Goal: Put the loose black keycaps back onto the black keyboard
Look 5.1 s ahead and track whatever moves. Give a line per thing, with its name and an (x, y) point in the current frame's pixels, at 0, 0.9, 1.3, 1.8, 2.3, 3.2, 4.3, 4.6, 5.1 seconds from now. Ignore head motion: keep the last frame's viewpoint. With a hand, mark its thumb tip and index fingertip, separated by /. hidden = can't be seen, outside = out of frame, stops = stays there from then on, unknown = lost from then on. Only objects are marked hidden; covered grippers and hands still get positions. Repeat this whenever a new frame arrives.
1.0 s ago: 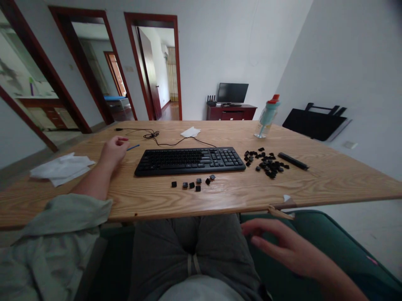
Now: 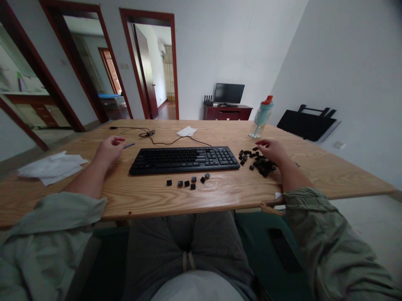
black keycap: hidden (212, 166) (209, 166) (239, 170) (242, 162) stops
black keycap: hidden hidden hidden hidden (251, 159) hidden (204, 189) (203, 187) (201, 187)
right hand: (258, 147)/(255, 146) (209, 166)/(213, 174) (207, 163)/(208, 168) (239, 168)/(239, 173) (250, 156)/(252, 159) unknown

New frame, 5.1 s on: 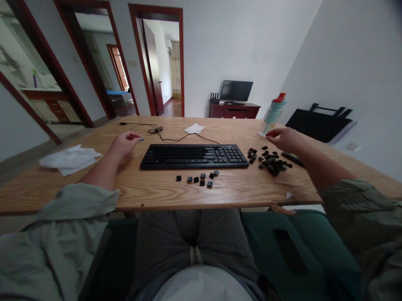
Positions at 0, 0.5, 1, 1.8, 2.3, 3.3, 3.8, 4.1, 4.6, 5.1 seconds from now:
black keycap: (260, 159) (261, 158) (240, 155) (258, 170) (260, 167) stops
black keycap: hidden hidden hidden hidden hidden hidden hidden hidden (252, 149) (244, 140)
right hand: (266, 138)/(266, 139) (260, 155)/(261, 155) (238, 151)/(233, 156) (260, 171)/(256, 174) (263, 149)/(260, 147) (263, 157)/(260, 158) (256, 158)/(254, 151) (261, 152)/(259, 146) (254, 151)/(250, 147) (246, 139)/(240, 140)

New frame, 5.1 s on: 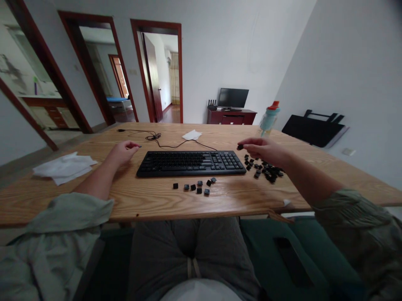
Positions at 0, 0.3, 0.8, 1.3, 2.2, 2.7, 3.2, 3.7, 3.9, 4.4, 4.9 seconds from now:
black keycap: (240, 147) (236, 152) (234, 153) (226, 150) (175, 151) (146, 156) (140, 150) (148, 155) stops
left hand: (140, 148)/(139, 148) (139, 147)/(138, 148) (140, 147)/(138, 148) (141, 148)/(140, 148) (176, 155)/(176, 150) (149, 158)/(147, 157) (144, 156)/(143, 155) (149, 157)/(150, 156) stops
right hand: (242, 146)/(237, 146) (239, 153)/(232, 151) (235, 154)/(239, 152) (227, 153)/(223, 137) (175, 152)/(180, 152) (202, 147)/(203, 145) (204, 150)/(204, 148) (203, 150)/(204, 151) (204, 151)/(204, 151) stops

